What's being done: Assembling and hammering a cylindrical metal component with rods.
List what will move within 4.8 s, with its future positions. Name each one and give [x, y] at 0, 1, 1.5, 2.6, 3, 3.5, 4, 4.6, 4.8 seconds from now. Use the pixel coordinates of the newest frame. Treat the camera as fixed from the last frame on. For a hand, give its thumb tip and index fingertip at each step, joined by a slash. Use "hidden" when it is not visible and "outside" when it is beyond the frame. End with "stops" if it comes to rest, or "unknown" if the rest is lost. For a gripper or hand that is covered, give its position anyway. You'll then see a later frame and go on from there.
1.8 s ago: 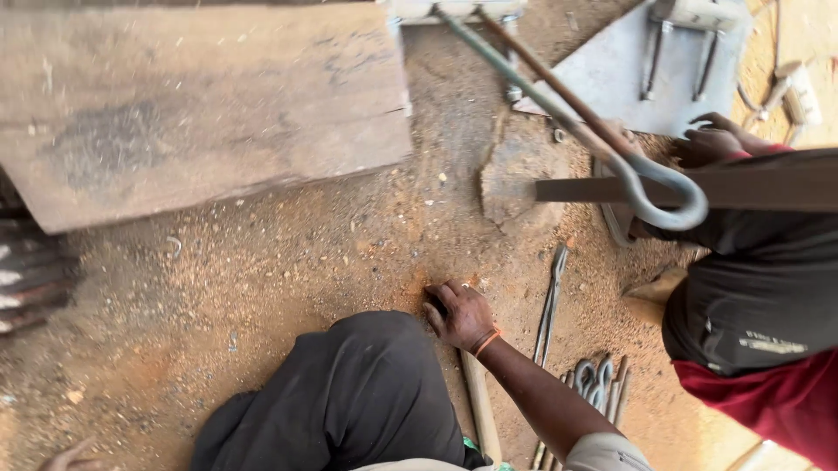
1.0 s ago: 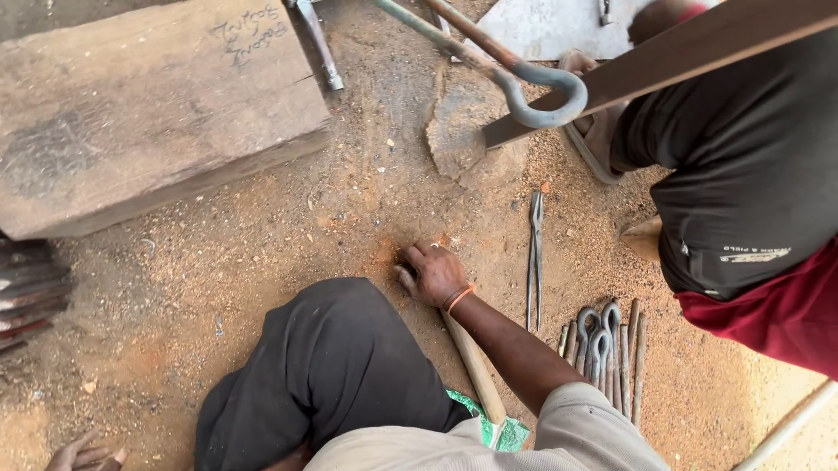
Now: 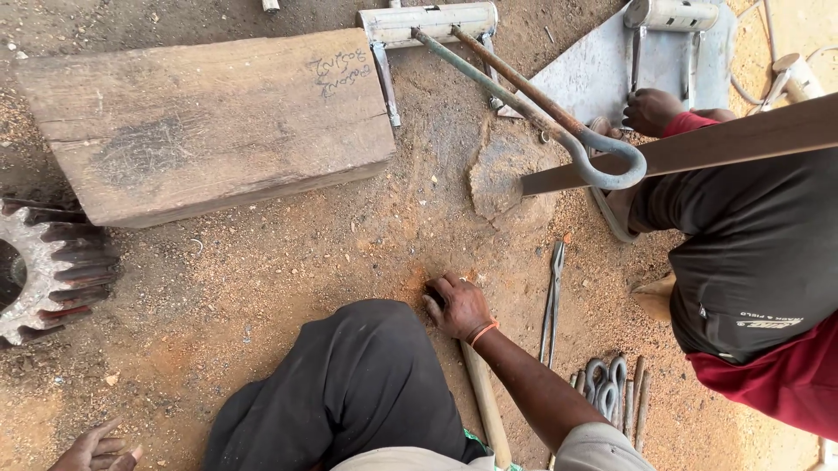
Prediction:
left hand: [142, 438]/[124, 416] [144, 439]/[138, 426] [136, 439]/[138, 427] [157, 451]/[138, 429] [133, 425]/[140, 427] [147, 434]/[143, 425] [160, 450]/[140, 426] [153, 443]/[140, 419] [156, 450]/[146, 419]

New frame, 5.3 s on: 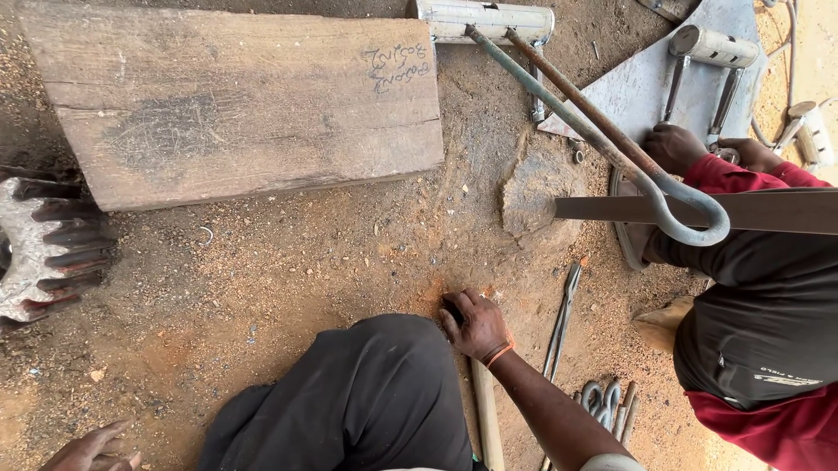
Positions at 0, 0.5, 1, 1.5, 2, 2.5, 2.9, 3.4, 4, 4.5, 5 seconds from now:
left hand: [141, 446]/[132, 421] [142, 448]/[137, 418] [146, 448]/[135, 421] [144, 443]/[138, 417] [143, 446]/[135, 415] [142, 439]/[138, 411] [144, 440]/[140, 412] [152, 436]/[147, 405] [154, 429]/[160, 403] [143, 415]/[154, 406] [148, 428]/[155, 405]

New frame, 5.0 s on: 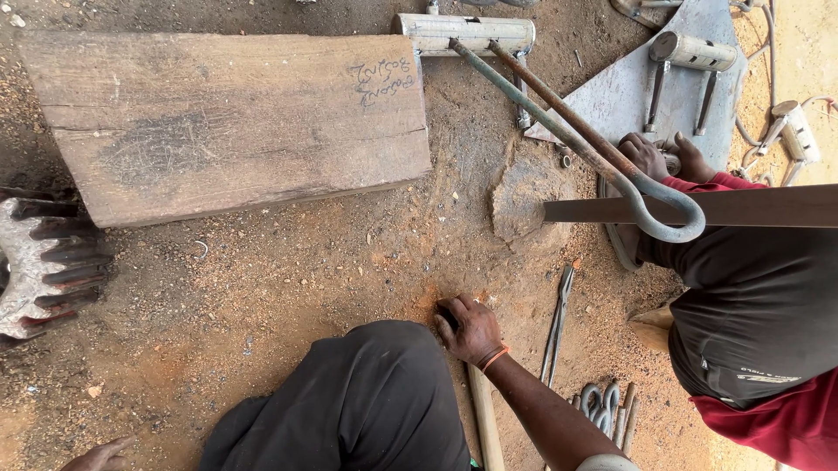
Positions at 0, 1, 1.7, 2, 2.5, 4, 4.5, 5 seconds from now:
white metal cylinder with two rods: [694, 52] hidden hidden hidden hidden [636, 288] [543, 214] [286, 152]
left hand: [146, 450]/[153, 427] [127, 441]/[122, 412] [92, 448]/[80, 412] [96, 429]/[87, 387] [135, 467]/[135, 413] outside/[653, 398] outside/[483, 364] outside
right hand: [438, 318]/[442, 304] [432, 314]/[438, 303] [417, 327]/[432, 303] [428, 354]/[428, 343] [427, 398]/[418, 394] outside outside [343, 464]/[323, 424]

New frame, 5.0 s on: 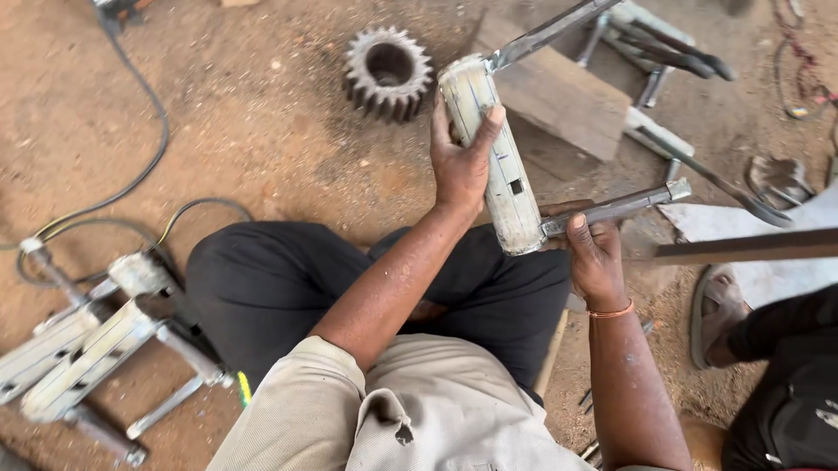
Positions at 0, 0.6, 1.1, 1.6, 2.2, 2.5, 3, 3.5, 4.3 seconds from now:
white metal cylinder with two rods: [492, 157] [426, 154] [423, 158] [437, 145] [435, 161] [445, 166] [438, 153] [412, 155] [398, 152]
wooden-handled hammer: [553, 351] hidden hidden hidden hidden hidden hidden hidden [617, 280]
left hand: [498, 120]/[449, 93] [435, 124]/[387, 101] [426, 127]/[388, 109] [450, 115]/[393, 94] [445, 126]/[396, 109] [454, 134]/[407, 114] [466, 167]/[415, 132] [423, 168]/[407, 144] [408, 162]/[403, 153]
right hand: [576, 217]/[555, 214] [496, 204]/[476, 206] [493, 202]/[472, 207] [486, 198]/[472, 200] [481, 208]/[469, 208] [482, 217]/[469, 214] [464, 212]/[467, 208] [572, 251]/[584, 243] [605, 297]/[619, 302]

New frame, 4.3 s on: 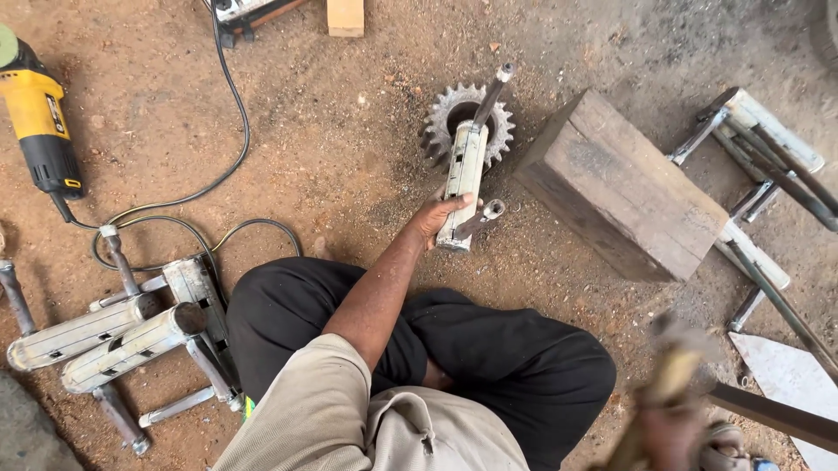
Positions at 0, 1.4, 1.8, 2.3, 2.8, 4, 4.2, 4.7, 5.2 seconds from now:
white metal cylinder with two rods: [462, 184] [459, 188] [462, 187] [509, 204] [483, 213] [510, 242] [503, 237] [537, 213] [653, 135]
wooden-handled hammer: [668, 386] [597, 180] [653, 349] [575, 422] stops
left hand: [470, 199]/[468, 185] [467, 202]/[457, 182] [477, 212]/[458, 173] [508, 251]/[489, 173] [498, 249]/[468, 186] [513, 235]/[513, 239] [514, 231]/[516, 236] [531, 239]/[533, 193] [632, 128]/[645, 83]
right hand: [648, 391]/[663, 401] [575, 197]/[626, 127] [636, 351]/[671, 316] [598, 351]/[628, 329] [526, 309]/[532, 292] [571, 228]/[598, 201] [575, 245]/[604, 211] [588, 226]/[588, 164] [656, 175]/[667, 137]

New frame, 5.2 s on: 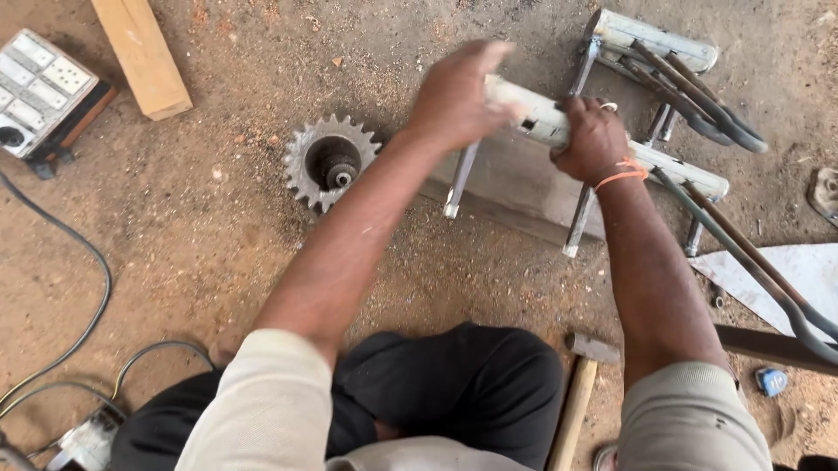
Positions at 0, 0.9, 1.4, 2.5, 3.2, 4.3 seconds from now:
left hand: [511, 122]/[505, 70] [474, 179]/[457, 171] [473, 174]/[454, 167] [513, 99]/[493, 75] [479, 151]/[457, 150] [475, 168]/[450, 168]
right hand: [565, 150]/[562, 106] [571, 230]/[592, 209] [564, 233]/[579, 210] [570, 228]/[588, 190] [612, 157]/[622, 138] [564, 236]/[583, 213]

